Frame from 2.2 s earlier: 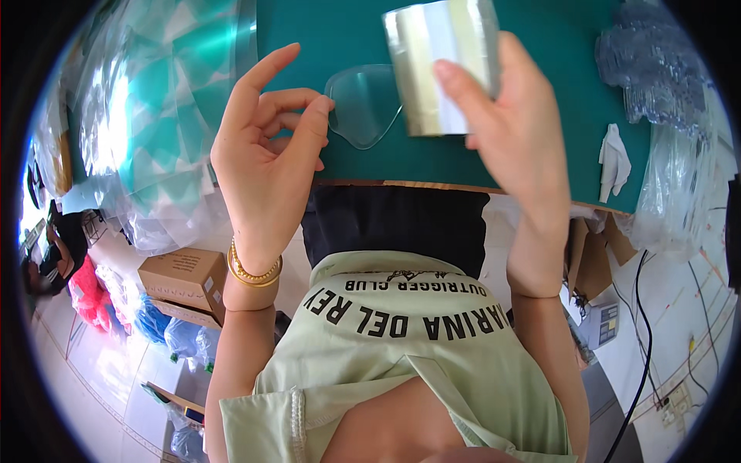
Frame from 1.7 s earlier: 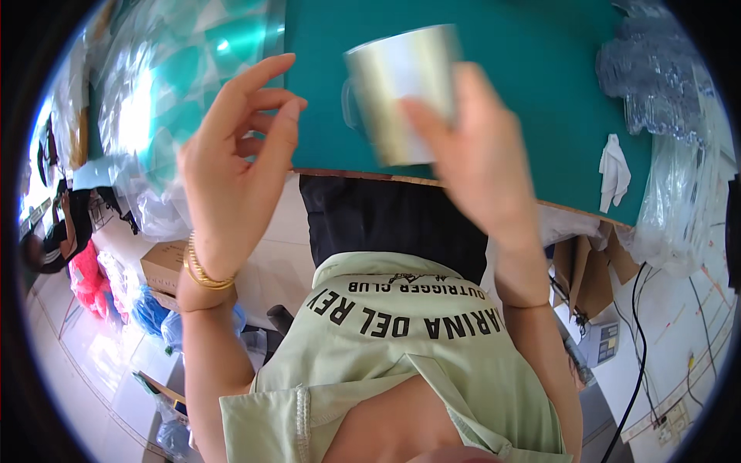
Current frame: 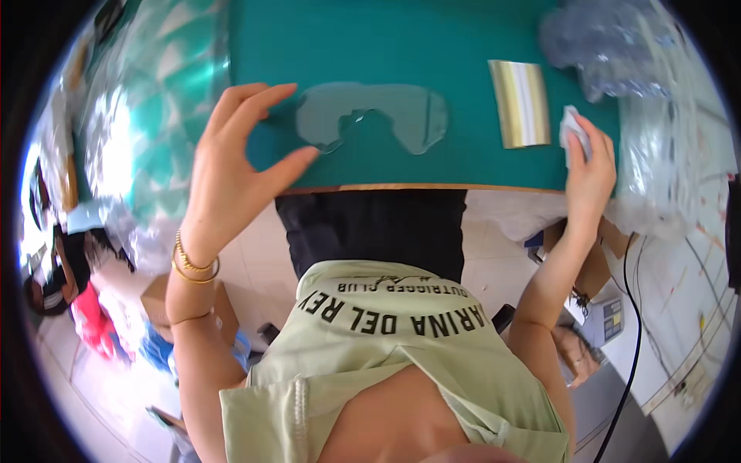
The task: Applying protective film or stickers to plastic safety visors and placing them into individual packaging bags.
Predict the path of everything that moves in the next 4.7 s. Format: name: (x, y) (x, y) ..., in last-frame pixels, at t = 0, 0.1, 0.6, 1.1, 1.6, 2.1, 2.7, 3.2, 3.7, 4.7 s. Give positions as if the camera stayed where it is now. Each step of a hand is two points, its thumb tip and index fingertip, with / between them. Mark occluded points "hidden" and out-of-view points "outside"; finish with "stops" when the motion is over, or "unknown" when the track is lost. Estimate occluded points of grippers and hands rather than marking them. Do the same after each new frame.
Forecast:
white wiping cloth: (573, 133) (576, 143) (322, 114) (315, 114) (394, 104) (575, 165) (567, 128) stops
clear plastic visor: (372, 104) (372, 104) (321, 144) (365, 110) (363, 106) (374, 106) stops
visor-shaped protective film: hidden hidden hidden hidden hidden hidden hidden (135, 141) (153, 97) (379, 112)
clear film backing sheet: (156, 104) (156, 104) (156, 104) (156, 104) (156, 104) (156, 104) (145, 160) (142, 168) (175, 141) (175, 141)
left hand: (291, 147)/(282, 86) (309, 166)/(289, 90) (330, 162)/(310, 97) (324, 166)/(308, 101) (328, 159)/(310, 99) (324, 167)/(300, 106) (141, 152)/(119, 134) (126, 159)/(103, 128) (102, 146)/(113, 109) (306, 133)/(289, 126)
right hand: (575, 125)/(579, 111) (573, 129)/(580, 119) (352, 137)/(342, 123) (346, 132)/(340, 121) (387, 97)/(402, 97) (589, 142)/(592, 146) (174, 129)/(163, 124) (119, 129)/(125, 114) outside (474, 121)/(477, 125)

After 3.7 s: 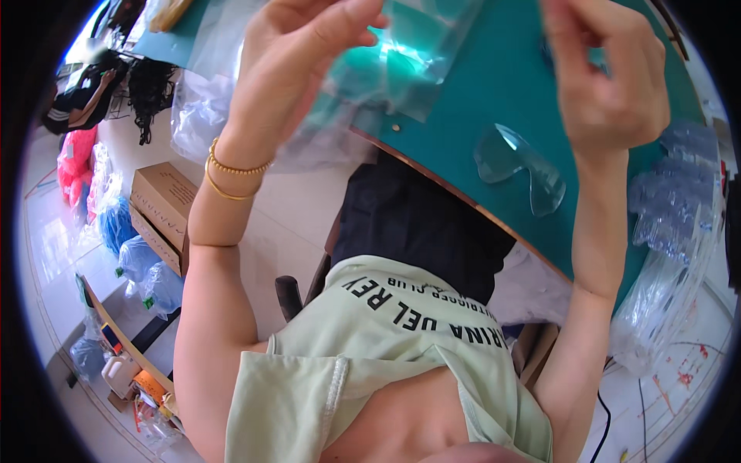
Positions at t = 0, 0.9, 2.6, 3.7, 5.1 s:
striped squeegee card: (602, 216) (602, 216) (602, 216) (578, 208) (516, 147)
visor-shaped protective film: (463, 23) (535, 174) (518, 166) (528, 163) (482, 150)
left hand: outside (497, 151)/(489, 136) (482, 138)/(485, 111) (488, 134)/(489, 107) (461, 145)/(465, 100)
right hand: outside (578, 215)/(575, 218) (557, 206)/(554, 212) (574, 204)/(588, 215) (516, 153)/(535, 166)

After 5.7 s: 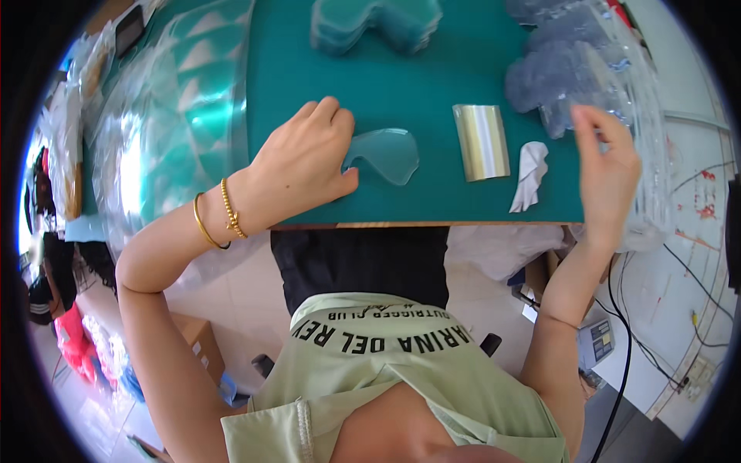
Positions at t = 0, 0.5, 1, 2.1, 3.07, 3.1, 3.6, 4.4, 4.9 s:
white wiping cloth: (529, 176) (529, 176) (529, 176) (325, 152) (519, 159) stops
clear plastic visor: (361, 148) (407, 6) (388, 7) stops
clear plastic visor: hidden (596, 79) (383, 149) (413, 156) (378, 153) stops
visor-shaped protective film: (361, 148) (407, 6) hidden hidden hidden hidden hidden hidden hidden
visor-shaped protective film: hidden hidden hidden hidden hidden hidden hidden (151, 159) (180, 47)
clear film backing sheet: (179, 122) (179, 122) (179, 122) (179, 122) (204, 152) (204, 150) (189, 161) (182, 157) (195, 156)
left hand: (351, 163)/(336, 138) (391, 2)/outside (355, 64)/(360, 38) (333, 196)/(325, 146) (153, 165)/(127, 149) (156, 164)/(129, 145) (124, 184)/(119, 171) (134, 174)/(145, 167) (94, 213)/(93, 214)
right hand: (580, 116)/(585, 98) (631, 98)/(629, 77) (408, 156)/(418, 128) (336, 169)/(340, 164) (374, 118)/(358, 94) (322, 128)/(297, 108) (185, 167)/(173, 140) (140, 154)/(151, 152) (191, 22)/(202, 29)

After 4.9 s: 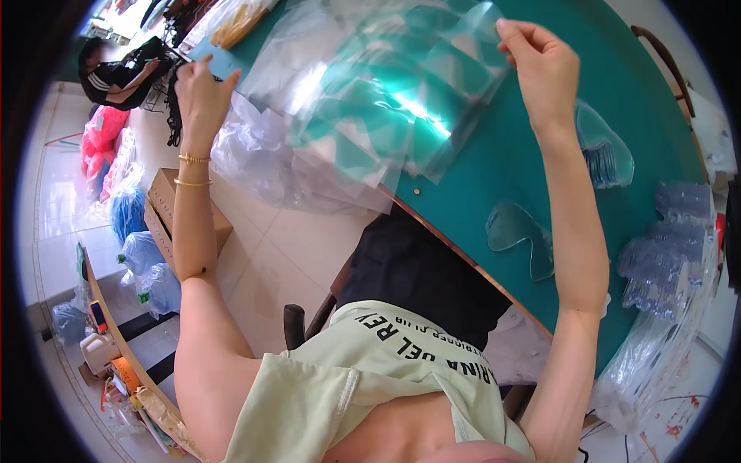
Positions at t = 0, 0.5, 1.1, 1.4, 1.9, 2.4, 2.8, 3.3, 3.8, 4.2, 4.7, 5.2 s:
striped squeegee card: (593, 268) (593, 268) (593, 268) (593, 268) (593, 268) (593, 268) (593, 268) (570, 264) (586, 282) (573, 268) (571, 267) (574, 256)
visor-shaped protective film: (472, 29) (533, 191) (529, 244) (524, 234) (523, 234) (528, 231) (527, 232) (528, 230) (531, 232) (533, 232) (568, 260) (535, 231)
clear film backing sheet: (365, 104) (343, 91) stops
left hand: (243, 63)/(237, 63) (506, 160)/(508, 147) (496, 226)/(499, 218) (494, 213)/(501, 181) (492, 211)/(499, 178) (492, 210)/(500, 177) (492, 211)/(502, 179) (493, 209)/(502, 176) (495, 208)/(504, 176) (501, 211)/(510, 178) (565, 251)/(585, 195) (504, 213)/(511, 175)
right hand: (500, 24)/(496, 35) (557, 221)/(590, 190) (565, 280)/(560, 282) (557, 270)/(551, 275) (556, 268)/(550, 274) unknown

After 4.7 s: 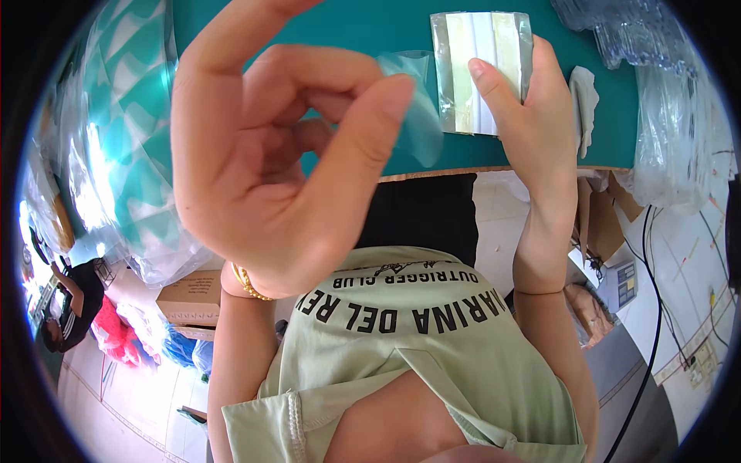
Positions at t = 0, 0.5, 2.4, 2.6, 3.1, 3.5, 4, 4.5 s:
striped squeegee card: (482, 73) (468, 57) (506, 57) (554, 65) stops
white wiping cloth: (584, 109) (584, 109) (584, 109) (584, 109) (584, 109) (584, 109) (587, 121) (576, 123)
clear plastic visor: (399, 67) (399, 67) (399, 67) (367, 85) hidden outside stops
clear plastic visor: hidden hidden hidden hidden (641, 1) (497, 20) (355, 86) (359, 80)
visor-shaped protective film: (415, 102) (363, 82) (372, 82) (365, 81) hidden hidden hidden hidden
left hand: (391, 92)/outside (293, 112)/(253, 69) (325, 108)/(314, 44) (348, 90)/(341, 49) unknown
right hand: (473, 64)/(499, 41) (461, 47)/(473, 29) (498, 54)/(513, 45) unknown

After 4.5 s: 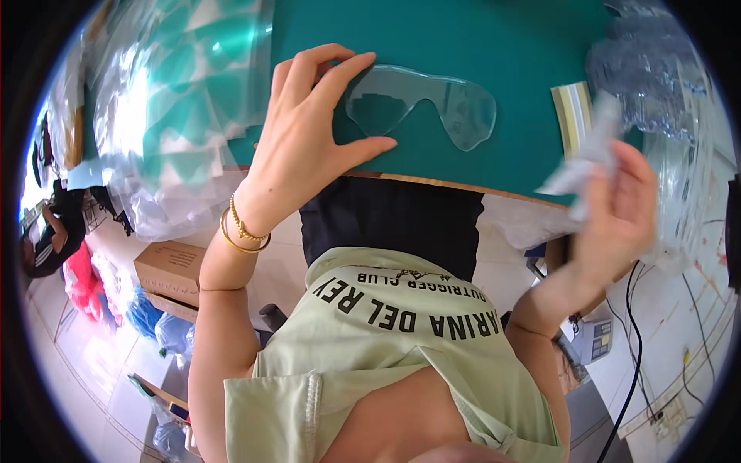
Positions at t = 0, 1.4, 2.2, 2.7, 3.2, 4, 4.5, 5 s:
white wiping cloth: (586, 160) (464, 113) (557, 143) (595, 160) stops
visor-shaped protective film: hidden hidden hidden hidden (177, 171) (225, 33) (239, 109) (450, 172)
clear film backing sheet: (179, 93) (179, 93) (179, 93) (176, 154) (181, 139) (209, 114) (182, 115) (182, 115)
left hand: (368, 137)/(363, 65) (361, 139)/(357, 78) (168, 159)/(129, 147) (165, 208)/(167, 178) (177, 180)/(181, 155) (167, 195)/(160, 167) (189, 158)/(205, 136) (367, 178)/(358, 155)
right hand: (594, 167)/(612, 146) (457, 95)/(467, 95) (549, 64)/(538, 42) (180, 157)/(166, 152) (168, 162)/(164, 146) outside (291, 180)/(249, 174) (541, 154)/(533, 153)

